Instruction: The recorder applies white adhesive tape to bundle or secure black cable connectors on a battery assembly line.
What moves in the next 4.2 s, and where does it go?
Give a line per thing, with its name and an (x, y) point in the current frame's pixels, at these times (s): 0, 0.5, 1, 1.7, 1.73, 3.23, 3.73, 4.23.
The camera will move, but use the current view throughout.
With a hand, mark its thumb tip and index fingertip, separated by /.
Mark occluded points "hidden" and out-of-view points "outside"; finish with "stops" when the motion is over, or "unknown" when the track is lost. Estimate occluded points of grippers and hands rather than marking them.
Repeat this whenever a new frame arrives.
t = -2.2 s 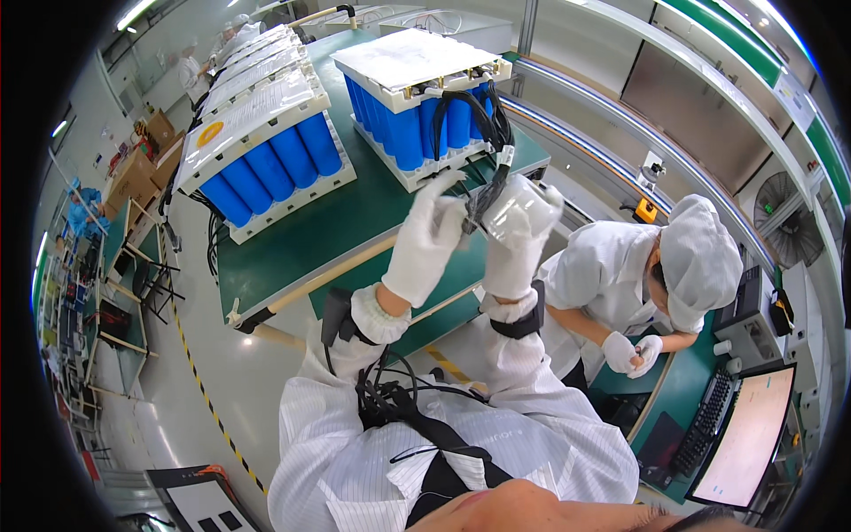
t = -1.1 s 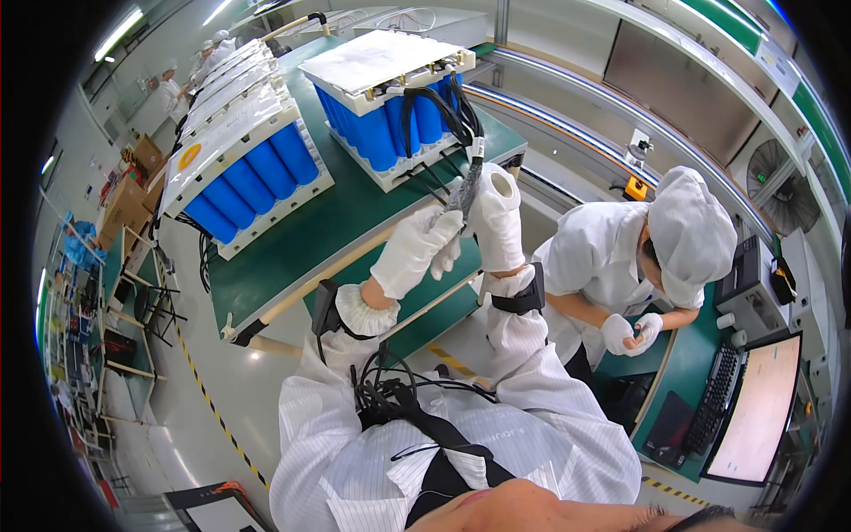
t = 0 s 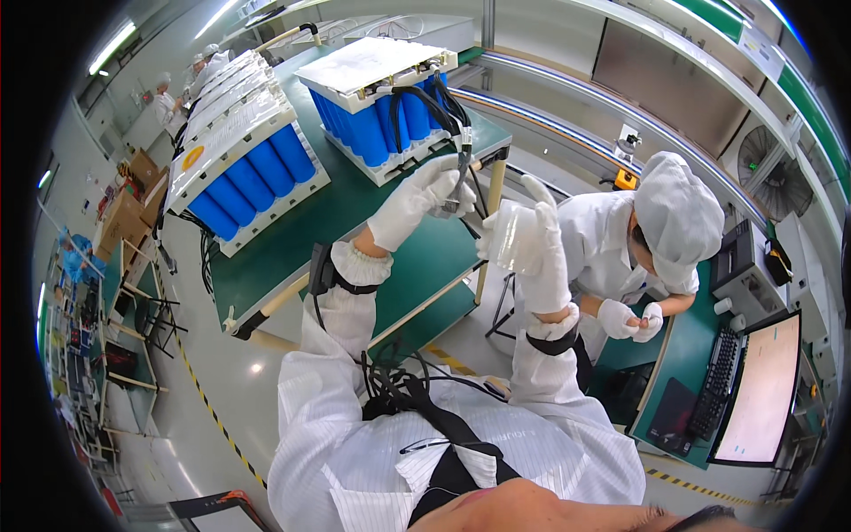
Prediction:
roll of whitish clear tape: (515, 237) (495, 267) (365, 273) (297, 254) (297, 254) (297, 254) (297, 254) hidden
yellow rubber band: hidden hidden hidden hidden hidden hidden (141, 281) (149, 221)
left hand: (458, 174)/(472, 172) (444, 228)/(458, 237) (323, 374)/(342, 365) (225, 394)/(238, 393) (222, 390)/(234, 389) (160, 303)/(171, 285) (140, 284)/(139, 285) (152, 225)/(153, 227)
right hand: (543, 212)/(525, 182) (525, 252)/(497, 223) (313, 297)/(327, 261) (189, 218)/(190, 198) (180, 197)/(179, 181) (124, 283)/(122, 275) (146, 280)/(142, 278) (143, 223)/(142, 223)

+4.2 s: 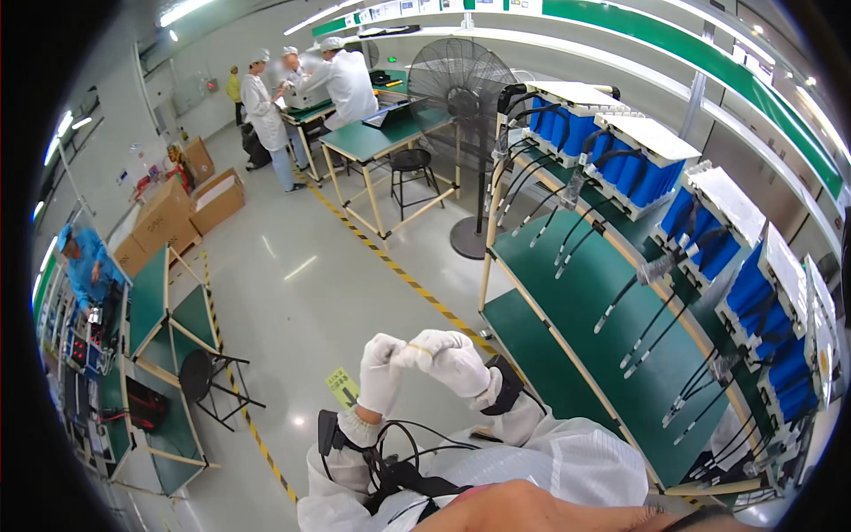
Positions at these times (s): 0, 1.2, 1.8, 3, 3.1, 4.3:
yellow rubber band: (418, 348) (511, 190) hidden (508, 189) stops
left hand: (404, 349)/(406, 353) (511, 182)/(511, 185) (490, 197)/(497, 204) (492, 186)/(503, 184) (486, 190)/(496, 194) (483, 188)/(491, 192)
right hand: (426, 363)/(415, 360) (504, 192)/(507, 197) (507, 192)/(501, 194) (504, 201)/(504, 201) (506, 200)/(501, 198) (500, 199)/(500, 194)

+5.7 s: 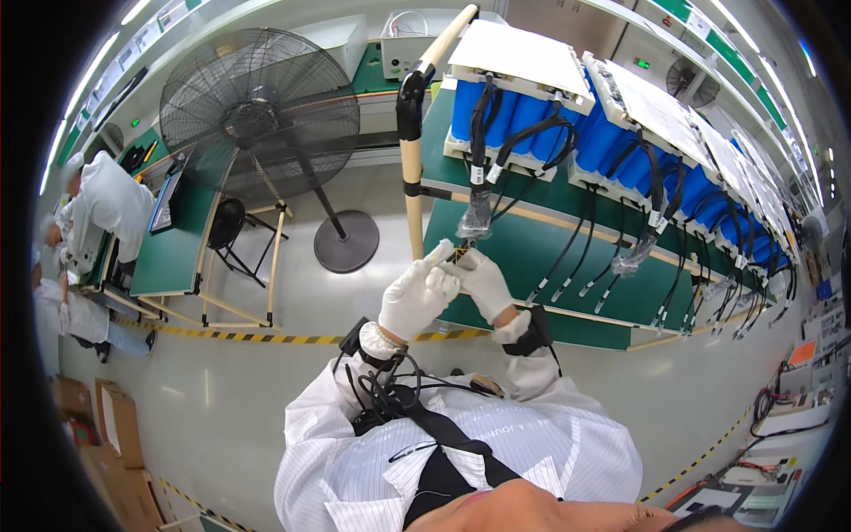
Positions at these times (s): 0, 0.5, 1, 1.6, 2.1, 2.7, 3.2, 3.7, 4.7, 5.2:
yellow rubber band: hidden hidden hidden hidden hidden hidden hidden (781, 227) (716, 364) (518, 442)
left hand: (424, 267)/(449, 249) (415, 266)/(426, 263) (445, 256)/(459, 255) (460, 281)/(469, 300) (450, 285)/(450, 294) (408, 269)/(421, 261) (598, 319)/(590, 329) (693, 331)/(684, 343) (597, 436)/(592, 429) (529, 460)/(508, 450)
right hand: (447, 265)/(448, 263) (452, 265)/(449, 259) (481, 259)/(474, 244) (493, 194)/(494, 189) (459, 269)/(460, 275) (617, 321)/(613, 311) (791, 338)/(791, 331) (785, 232)/(785, 232) (730, 360)/(717, 362) (525, 426)/(524, 429)

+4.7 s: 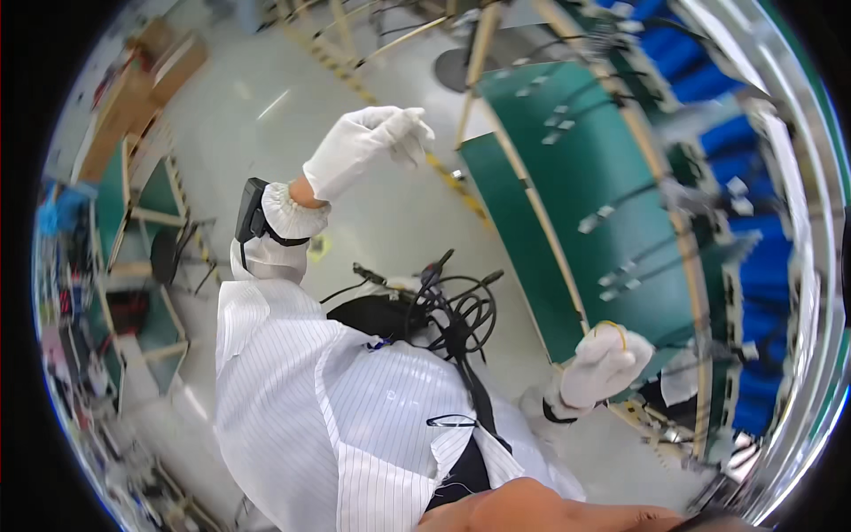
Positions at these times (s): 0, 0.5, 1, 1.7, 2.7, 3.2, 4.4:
yellow rubber band: (610, 332) (365, 86) hidden hidden hidden hidden hidden
left hand: (405, 143)/(416, 161) (350, 98)/(355, 92) (335, 76)/(331, 80) (333, 78)/(344, 78) (333, 195)/(331, 214) (340, 193)/(336, 211) (362, 182)/(355, 200)
right hand: (630, 352)/(613, 338) (383, 75)/(381, 86) (349, 72)/(352, 89) (384, 68)/(356, 92) (377, 145)/(382, 147) (391, 124)/(396, 131) (444, 110)/(444, 121)

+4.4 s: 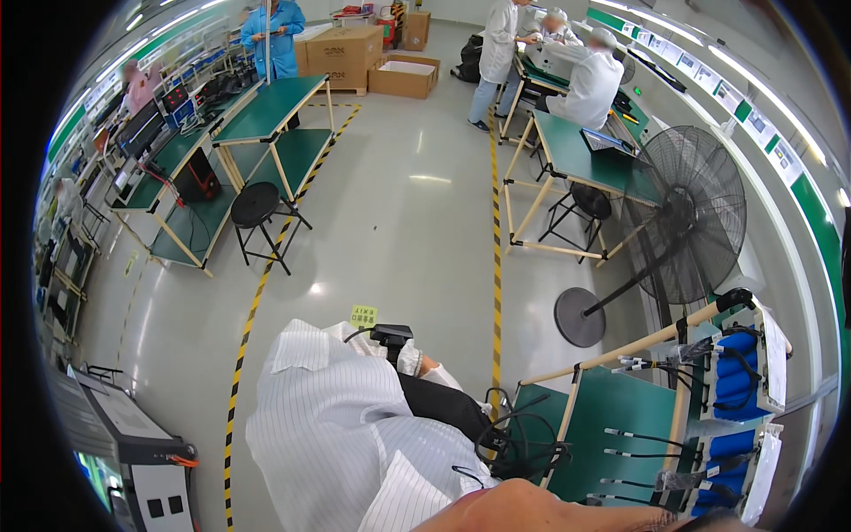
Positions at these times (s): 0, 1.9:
left hand: (451, 406)/(433, 403) (631, 465)/(632, 467)
right hand: (556, 452)/(549, 457) (632, 463)/(632, 454)

